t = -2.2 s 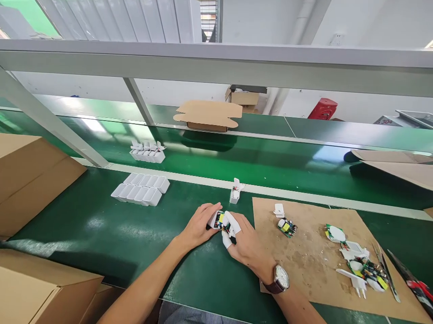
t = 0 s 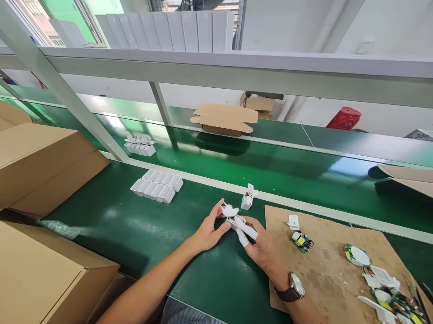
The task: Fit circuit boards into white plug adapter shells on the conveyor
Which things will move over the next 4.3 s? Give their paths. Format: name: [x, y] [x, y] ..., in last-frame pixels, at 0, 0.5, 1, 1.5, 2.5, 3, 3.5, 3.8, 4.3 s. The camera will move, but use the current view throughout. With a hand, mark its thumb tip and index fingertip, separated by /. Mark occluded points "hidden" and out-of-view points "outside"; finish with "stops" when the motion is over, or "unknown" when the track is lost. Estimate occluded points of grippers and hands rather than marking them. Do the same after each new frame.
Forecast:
left hand: [229, 222]/[224, 198] [222, 214]/[226, 204] [221, 212]/[224, 202] [223, 212]/[223, 200] [229, 226]/[229, 217] [230, 226]/[231, 217] [237, 237]/[234, 216] [238, 239]/[235, 214] [233, 232]/[232, 210]

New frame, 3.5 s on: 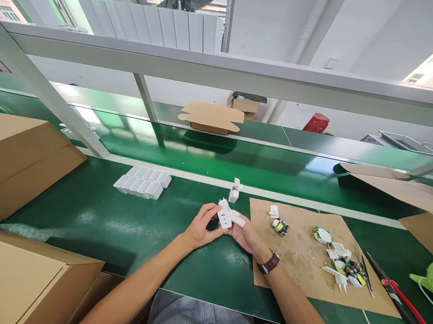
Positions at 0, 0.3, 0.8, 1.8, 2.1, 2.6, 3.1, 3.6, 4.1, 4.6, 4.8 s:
white adapter shell: [225, 219] [225, 219] [222, 216] [230, 190] stops
white adapter shell: [154, 191] [154, 191] [154, 191] [154, 191] [154, 191] [146, 189] [199, 200] [219, 212] [214, 211] stops
circuit board with plug cap: [280, 228] [280, 228] [280, 228] [280, 228] [280, 228] [280, 228] [280, 228] [276, 231] [232, 208] [236, 208] [232, 213]
left hand: [225, 227]/[222, 207] [225, 229]/[223, 205] [221, 223]/[220, 202] [237, 201]/[233, 175] [237, 201]/[231, 173] [169, 190]/[165, 181] [201, 203]/[196, 207] [222, 221]/[223, 203] [208, 216]/[222, 203] [215, 216]/[215, 194] [216, 214]/[220, 196]
right hand: [230, 214]/[221, 210] [229, 214]/[219, 215] [228, 214]/[220, 213] [241, 206]/[243, 193] [248, 202]/[248, 193] unknown

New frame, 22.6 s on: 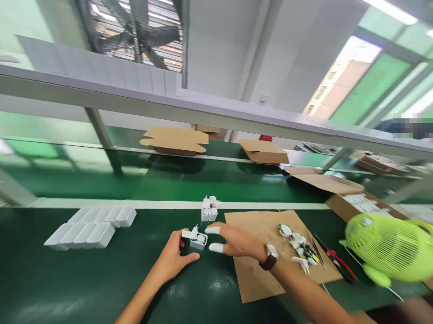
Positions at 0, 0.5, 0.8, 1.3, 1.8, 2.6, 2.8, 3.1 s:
left hand: [197, 250]/[189, 234] [197, 243]/[197, 231] [196, 242]/[195, 232] [195, 241]/[195, 232] [195, 240]/[192, 239] [204, 250]/[196, 231] [204, 247]/[198, 230] [204, 247]/[200, 226]
right hand: [213, 246]/[203, 233] [203, 246]/[195, 235] [203, 240]/[194, 232] [203, 242]/[196, 230] [203, 242]/[195, 231] [205, 235]/[196, 237] stops

